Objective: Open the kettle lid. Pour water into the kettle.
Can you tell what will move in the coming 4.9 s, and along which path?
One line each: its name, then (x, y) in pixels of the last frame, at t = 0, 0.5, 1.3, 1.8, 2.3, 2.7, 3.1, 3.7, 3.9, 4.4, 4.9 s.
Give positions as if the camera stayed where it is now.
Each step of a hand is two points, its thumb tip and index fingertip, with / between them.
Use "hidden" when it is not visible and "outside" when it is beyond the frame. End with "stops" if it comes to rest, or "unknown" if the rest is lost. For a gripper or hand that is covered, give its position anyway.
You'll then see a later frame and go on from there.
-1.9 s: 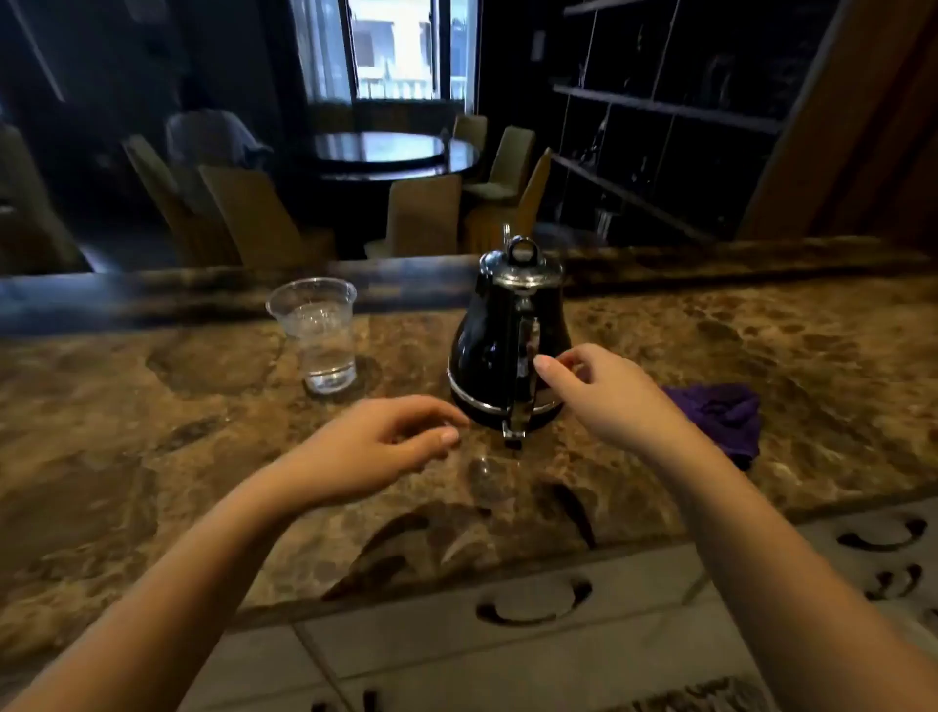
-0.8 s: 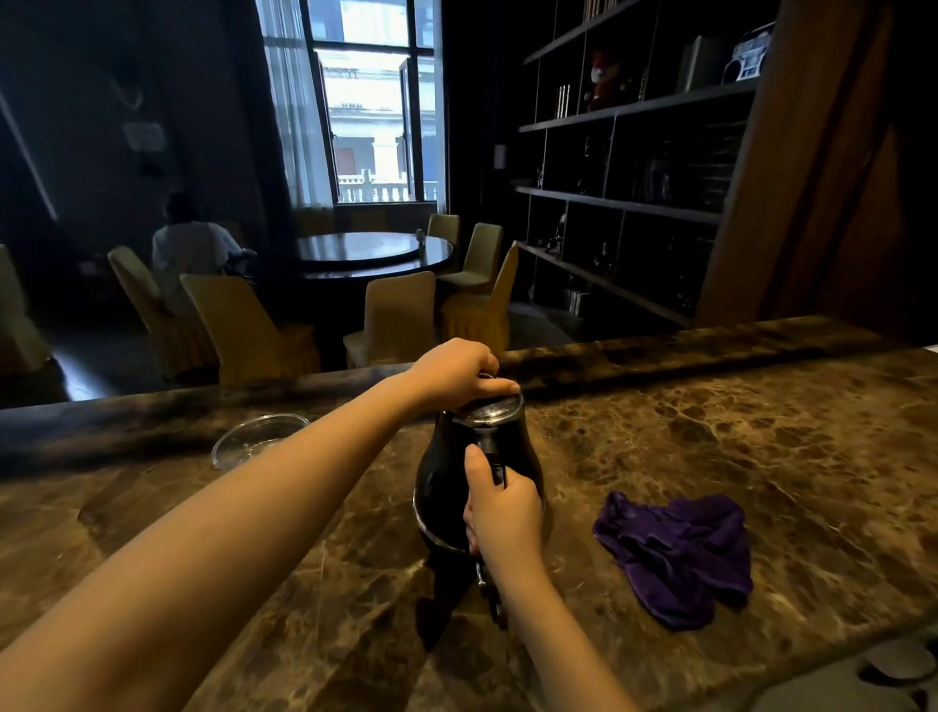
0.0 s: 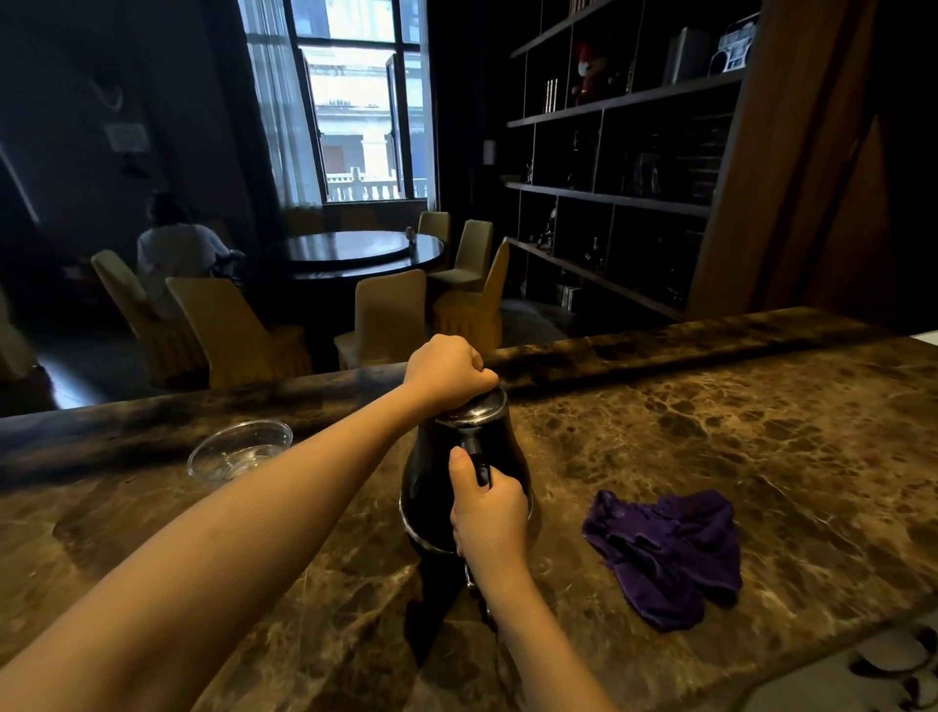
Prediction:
black gooseneck kettle: (463, 477) (469, 478) (453, 480) (450, 480) (443, 478) (426, 474) (416, 472) (418, 468) (421, 464) (433, 461) (437, 459)
round metal kettle lid: (469, 401) (466, 400) (349, 475) (318, 641) (312, 630) stops
clear plastic cup: (242, 454) (242, 454) (242, 454) (242, 454) (242, 454) (242, 454) (243, 478) (300, 423) (340, 386) (380, 359) (387, 354)
left hand: (492, 370)/(478, 391) (490, 373)/(478, 392) (365, 438)/(353, 474) (341, 588)/(319, 626) (268, 543)/(284, 565) (266, 508)/(185, 463) (295, 495)/(239, 465) (340, 448)/(294, 391) (371, 416)/(337, 352) (399, 400)/(377, 330) (400, 394)/(389, 320)
right hand: (450, 452)/(441, 502) (452, 452)/(452, 501) (454, 453)/(452, 508) (457, 448)/(460, 505) (455, 443)/(459, 503) (454, 443)/(459, 501) (457, 442)/(461, 501) (458, 443)/(462, 504) (458, 445)/(462, 507) (455, 447)/(465, 503) (455, 449)/(467, 500)

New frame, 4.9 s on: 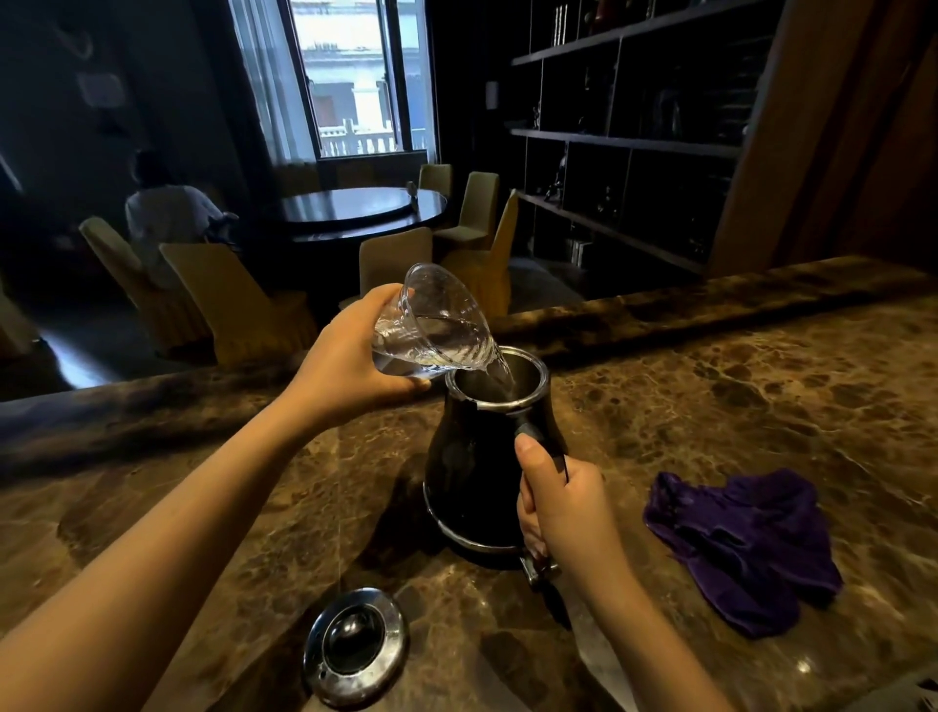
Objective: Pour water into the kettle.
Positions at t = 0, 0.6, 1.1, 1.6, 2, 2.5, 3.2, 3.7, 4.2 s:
clear plastic cup: (425, 329) (422, 317) (426, 310) (438, 298) (464, 314) (478, 318) (333, 421) (319, 450) (316, 445)
left hand: (440, 376)/(420, 286) (427, 365)/(417, 270) (426, 357)/(427, 257) (434, 344)/(442, 244) (440, 340)/(482, 256) (447, 335)/(496, 257) (367, 435)/(317, 402) (359, 475)/(295, 434) (373, 640)/(377, 603)

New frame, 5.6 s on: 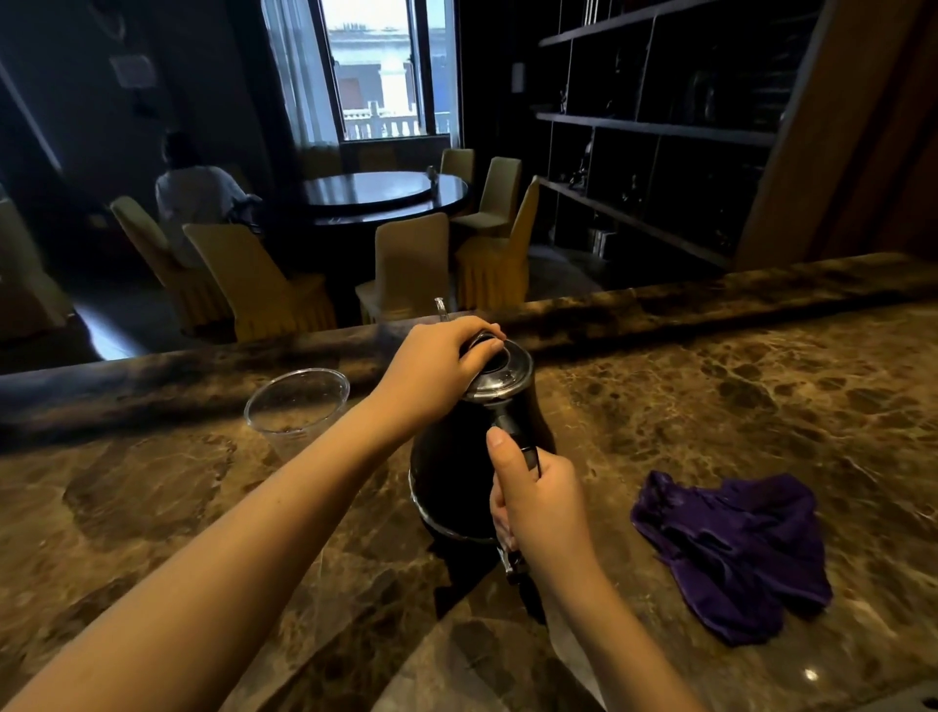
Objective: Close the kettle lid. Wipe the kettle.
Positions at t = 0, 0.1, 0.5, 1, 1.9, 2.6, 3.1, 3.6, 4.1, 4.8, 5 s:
black gooseneck kettle: (479, 448) (480, 447) (495, 440) (504, 446) (522, 445) (531, 437) (528, 438) (526, 435) (522, 428) (520, 424) (518, 421)
round metal kettle lid: (490, 367) (490, 367) (489, 356) (527, 351) stops
purple cloth: (734, 551) (734, 551) (734, 551) (769, 539) (757, 506) (643, 408) (594, 451) (618, 442) (534, 482) (559, 442) (561, 477)
left hand: (498, 336)/(506, 322) (500, 337)/(506, 322) (510, 342)/(526, 332) (476, 393)/(445, 368) (438, 362)/(441, 394) (451, 343)/(450, 381) (450, 351)/(445, 382) (447, 349)/(446, 387) (444, 353)/(438, 389) (445, 346)/(443, 385) (442, 345)/(440, 382)
right hand: (486, 431)/(500, 497) (486, 432)/(498, 497) (430, 418)/(420, 447) (639, 507)/(652, 490) (850, 440)/(827, 434) (677, 384)/(665, 349) (572, 463)/(591, 408) (627, 478)/(630, 399) (526, 518)/(525, 453) (563, 440)/(579, 387) (568, 484)/(585, 428)

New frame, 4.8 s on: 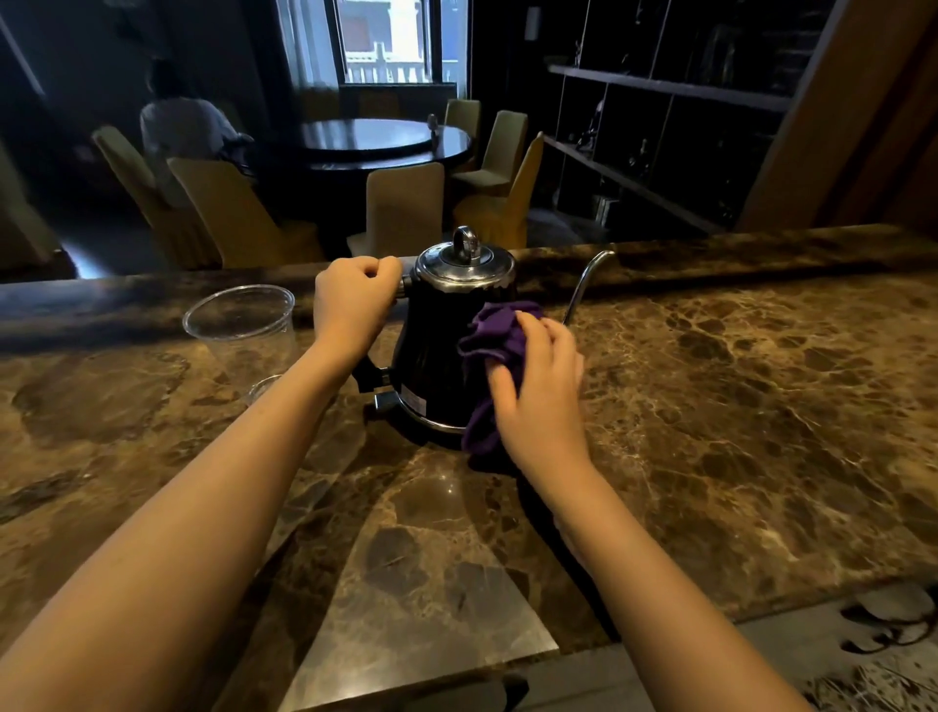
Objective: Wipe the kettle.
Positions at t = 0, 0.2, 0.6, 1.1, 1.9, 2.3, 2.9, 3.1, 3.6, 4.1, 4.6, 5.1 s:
black gooseneck kettle: (460, 346) (459, 344) (466, 339) (473, 340) (484, 346) (473, 354) (468, 351) (468, 355) (475, 352) (475, 346) (464, 341) (456, 345)
round metal kettle lid: (463, 263) (463, 263) (463, 263) (463, 263) (485, 262) (478, 270) (474, 263) (475, 266) (482, 266) (478, 260) (463, 255) (456, 259)
purple cloth: (498, 367) (504, 406) (513, 475) (577, 335) (447, 447) (520, 467) (492, 383) (505, 417) (508, 348) (519, 399) (526, 478) (565, 362)
left hand: (388, 262)/(381, 299) (386, 263)/(379, 297) (391, 251)/(386, 287) (463, 266)/(442, 247) (494, 259)/(474, 241) (499, 291)/(494, 279) (523, 285)/(469, 256) (512, 295)/(466, 244) (510, 296)/(483, 247) (515, 299)/(485, 244) (477, 305)/(485, 245) (472, 305)/(471, 248)
right hand: (498, 361)/(520, 312) (506, 410)/(530, 358) (535, 472)/(511, 422) (582, 332)/(579, 289) (449, 447)/(432, 402) (520, 462)/(521, 390) (468, 429)/(469, 374) (499, 450)/(496, 402) (500, 326)/(525, 280) (536, 342)/(520, 336) (510, 443)/(520, 401) (570, 351)/(585, 303)

